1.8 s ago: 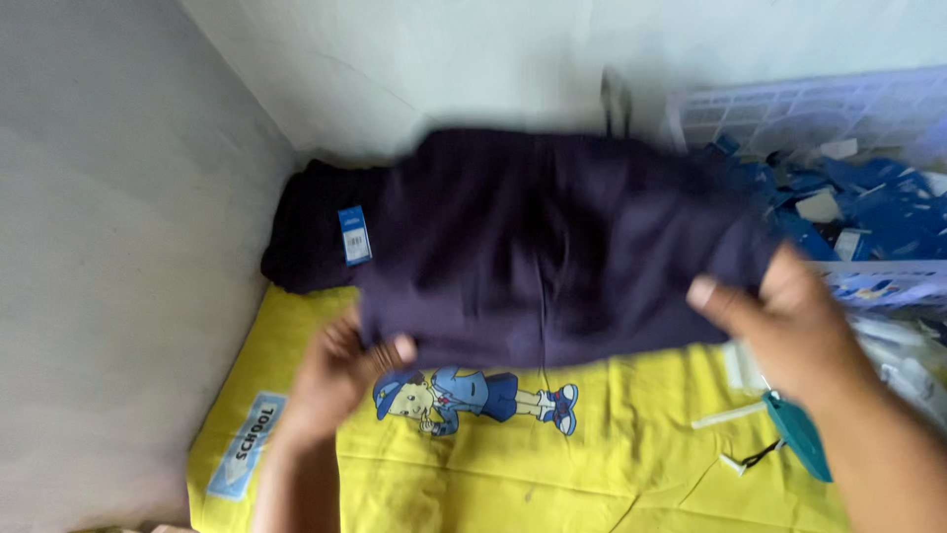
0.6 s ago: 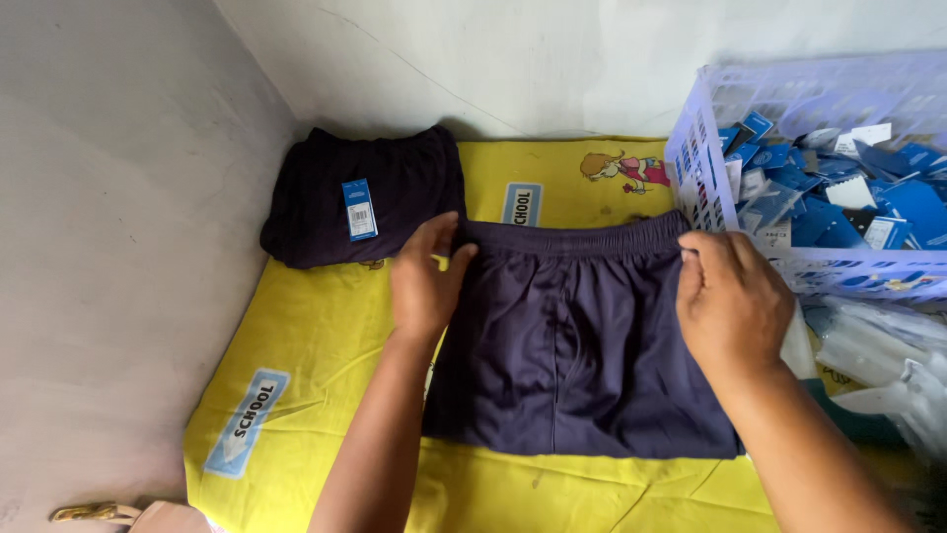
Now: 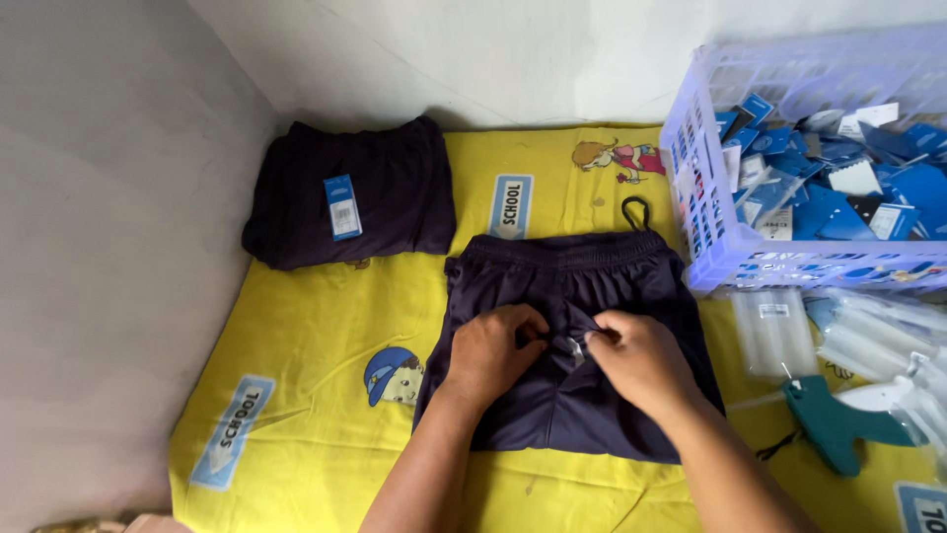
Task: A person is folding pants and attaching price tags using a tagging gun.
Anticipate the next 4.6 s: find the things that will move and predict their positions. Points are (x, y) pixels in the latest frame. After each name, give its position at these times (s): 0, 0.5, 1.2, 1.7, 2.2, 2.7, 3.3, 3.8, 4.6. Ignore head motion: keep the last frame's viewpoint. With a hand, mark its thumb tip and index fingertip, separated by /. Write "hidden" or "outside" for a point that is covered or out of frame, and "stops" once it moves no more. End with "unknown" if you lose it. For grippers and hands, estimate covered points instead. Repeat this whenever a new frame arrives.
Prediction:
left hand: (544, 356)/(544, 339) (578, 365)/(566, 355) (555, 342)/(558, 329) (580, 353)/(580, 355) (579, 345)/(577, 349) (570, 340)/(567, 337) (571, 354)/(557, 333) (561, 348)/(547, 334) (561, 338)/(559, 328)
right hand: (592, 345)/(589, 340) (603, 352)/(591, 344) (599, 342)/(590, 333) (594, 338)/(586, 327) (590, 339)/(583, 329) (588, 341)/(580, 332) (588, 342)/(589, 325) stops

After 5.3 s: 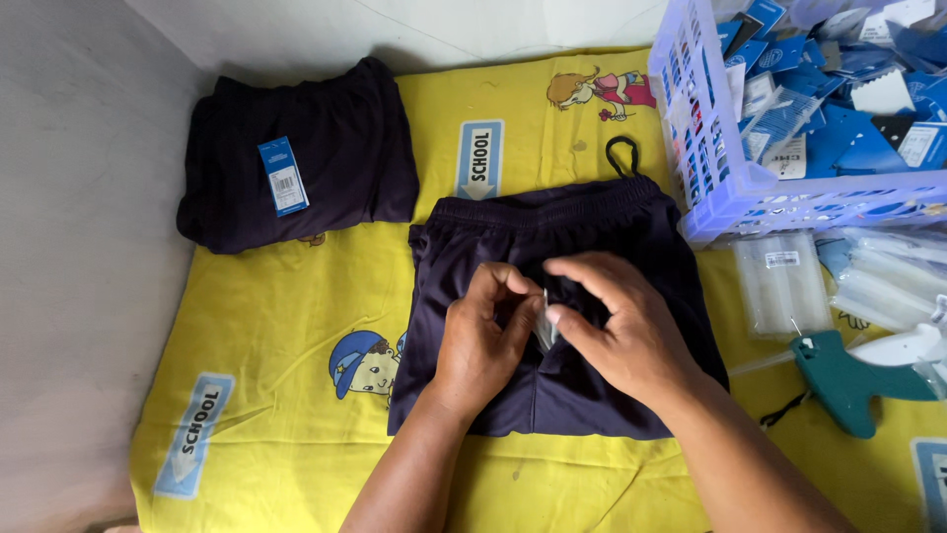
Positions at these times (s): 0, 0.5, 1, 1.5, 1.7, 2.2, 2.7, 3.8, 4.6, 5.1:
white paper price tag: hidden hidden hidden hidden hidden hidden hidden (551, 316) (559, 314) (570, 302)
left hand: (540, 308)/(525, 299) (544, 302)/(525, 297) (556, 313)/(544, 296) (546, 297)/(551, 301) (552, 299)/(556, 300) (543, 299)/(541, 311) (545, 296)/(545, 308) (524, 302)/(544, 301) (546, 297)/(543, 292) (537, 289)/(535, 285)
right hand: (555, 318)/(547, 272) (558, 315)/(561, 285) (563, 298)/(564, 289) (569, 300)/(569, 291) (578, 309)/(571, 294) (805, 129)/(780, 137) (757, 179)/(739, 197) (581, 327)/(576, 328) (560, 351)/(560, 336) (568, 321)/(589, 322)

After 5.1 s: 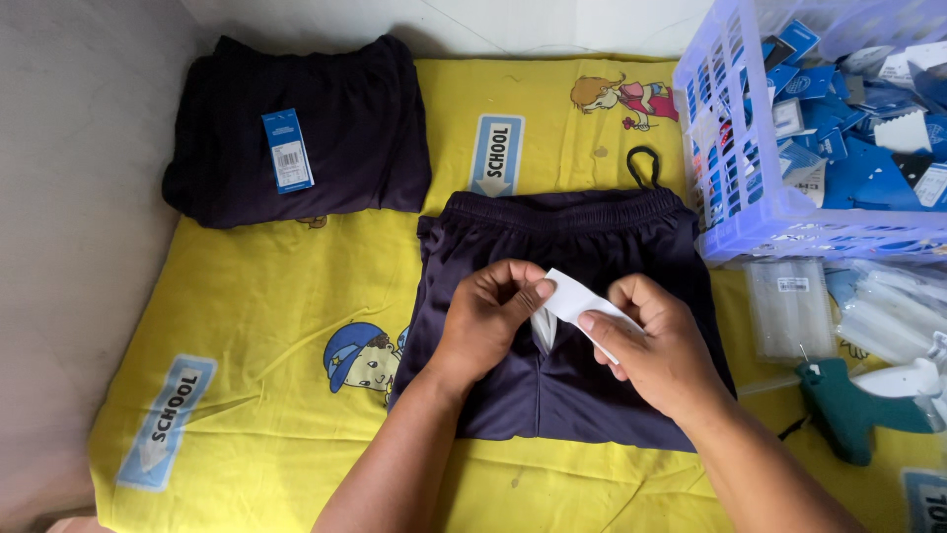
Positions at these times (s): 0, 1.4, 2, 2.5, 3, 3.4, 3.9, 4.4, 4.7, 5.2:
white paper price tag: (589, 309) (590, 324) (576, 330) (573, 326) (575, 321) (575, 320) (568, 315) stops
teal tagging gun: (861, 406) (861, 406) (861, 406) (861, 406) (863, 402) (762, 385) (625, 361) (613, 353) (609, 348) (600, 342)
left hand: (556, 293)/(553, 290) (556, 310)/(549, 256) (559, 321)/(541, 250) (553, 306)/(529, 247) (555, 304)/(533, 246) (558, 303)/(529, 240) (559, 306)/(530, 237) (559, 311)/(535, 233) (559, 310)/(532, 230) (550, 309)/(524, 216)
right hand: (585, 329)/(606, 332) (589, 325)/(584, 299) (569, 330)/(565, 296) (866, 431)/(834, 361) (905, 453)/(881, 368) unknown

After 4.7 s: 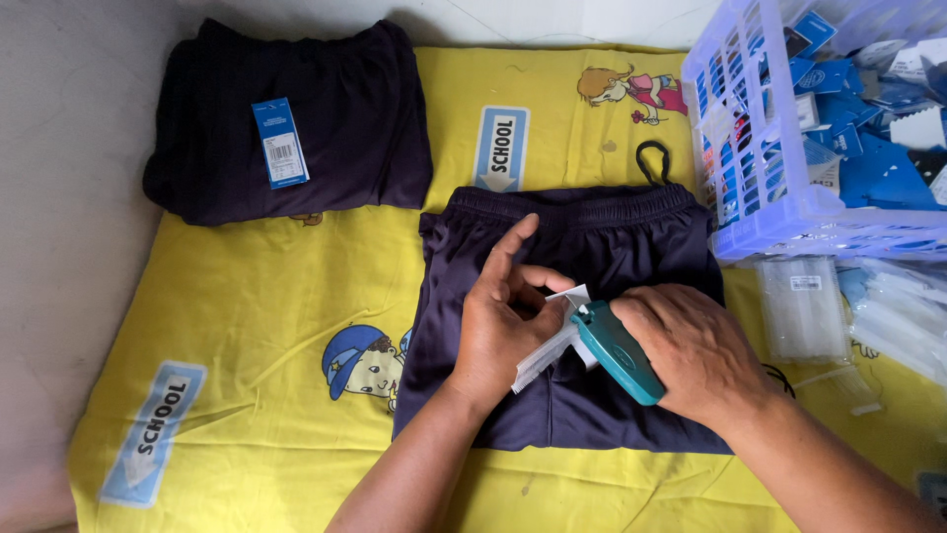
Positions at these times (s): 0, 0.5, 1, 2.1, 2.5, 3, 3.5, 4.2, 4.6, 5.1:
white paper price tag: (577, 317) (575, 320) (578, 328) (587, 332) (588, 340) (586, 337) (599, 336) (583, 311) (583, 310) (593, 320)
teal tagging gun: (620, 352) (610, 345) (614, 340) (633, 353) (636, 359) (637, 354) (695, 348) (857, 356) (836, 375) (845, 390)
left hand: (568, 312)/(539, 229) (559, 311)/(532, 215) (561, 325)/(531, 211) (586, 317)/(551, 229) (590, 324)/(565, 238) (587, 318)/(552, 231) (561, 295)/(540, 253) (558, 297)/(565, 262) (580, 311)/(566, 254) (583, 316)/(570, 258)
right hand: (631, 347)/(613, 320) (629, 342)/(608, 317) (620, 334)/(611, 307) (619, 334)/(616, 319) (618, 338)/(633, 347) (610, 341)/(620, 325) (676, 344)/(684, 311) (861, 374)/(887, 336) (837, 413)/(842, 320) (614, 349)/(616, 317)

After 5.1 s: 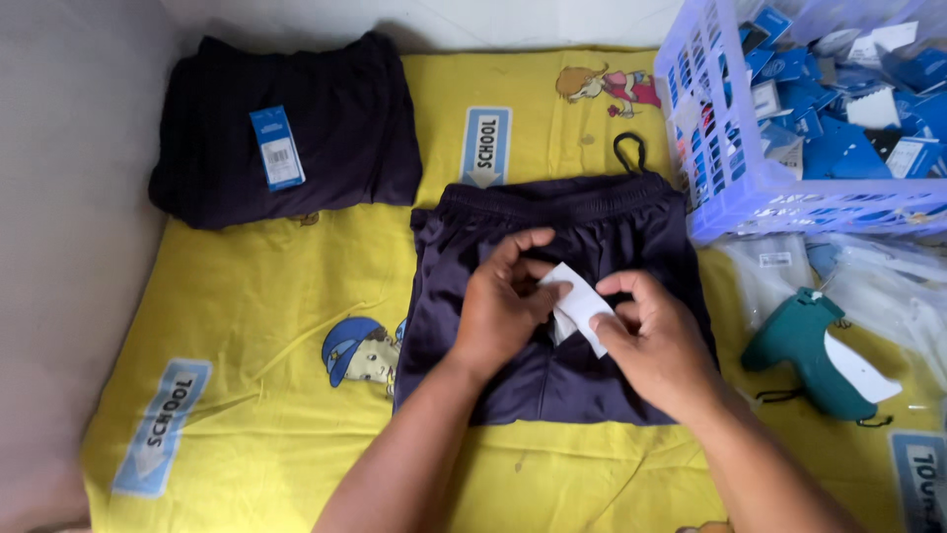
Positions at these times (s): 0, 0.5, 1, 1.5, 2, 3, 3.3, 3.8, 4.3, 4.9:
dark purple shorts: (553, 301) (559, 302) (557, 303) (554, 306) (465, 293) (311, 140) (304, 148) (319, 143) (305, 142) (300, 132)
white paper price tag: (580, 306) (579, 306) (300, 129) stops
left hand: (567, 298)/(552, 245) (566, 301)/(571, 254) (524, 266)/(502, 240) (457, 252)/(436, 242) (312, 262)/(322, 235) (265, 109)/(235, 90) (268, 97)/(228, 74) (301, 118)/(250, 72) (306, 133)/(260, 81) (398, 220)/(389, 219)
right hand: (599, 329)/(600, 300) (593, 334)/(591, 320) (630, 314)/(664, 289) (631, 281)/(672, 276) (542, 252)/(557, 223) (386, 71)/(391, 41) (336, 92)/(319, 29) (328, 147)/(319, 106) (377, 204)/(380, 143) (652, 388)/(652, 379)

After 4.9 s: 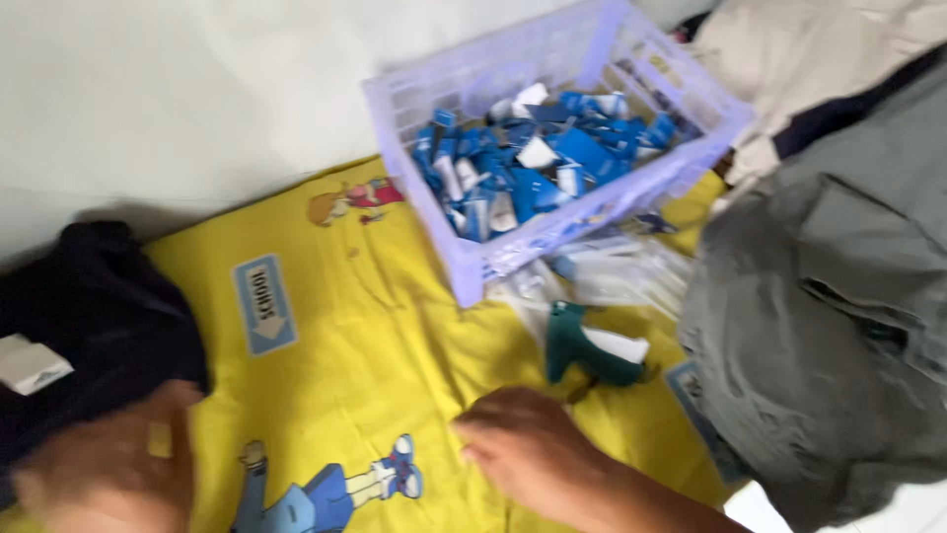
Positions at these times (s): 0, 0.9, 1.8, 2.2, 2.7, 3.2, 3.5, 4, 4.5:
grey shorts: (799, 385) (858, 404) outside outside outside (148, 309) (352, 433) (408, 521) (325, 439)
left hand: (185, 413)/(181, 412) (714, 380)/(709, 369) outside outside outside outside (238, 522)/(250, 494) outside outside/(235, 464)
right hand: (469, 454)/(467, 445) (768, 419)/(766, 391) outside outside (320, 366)/(296, 348) unknown

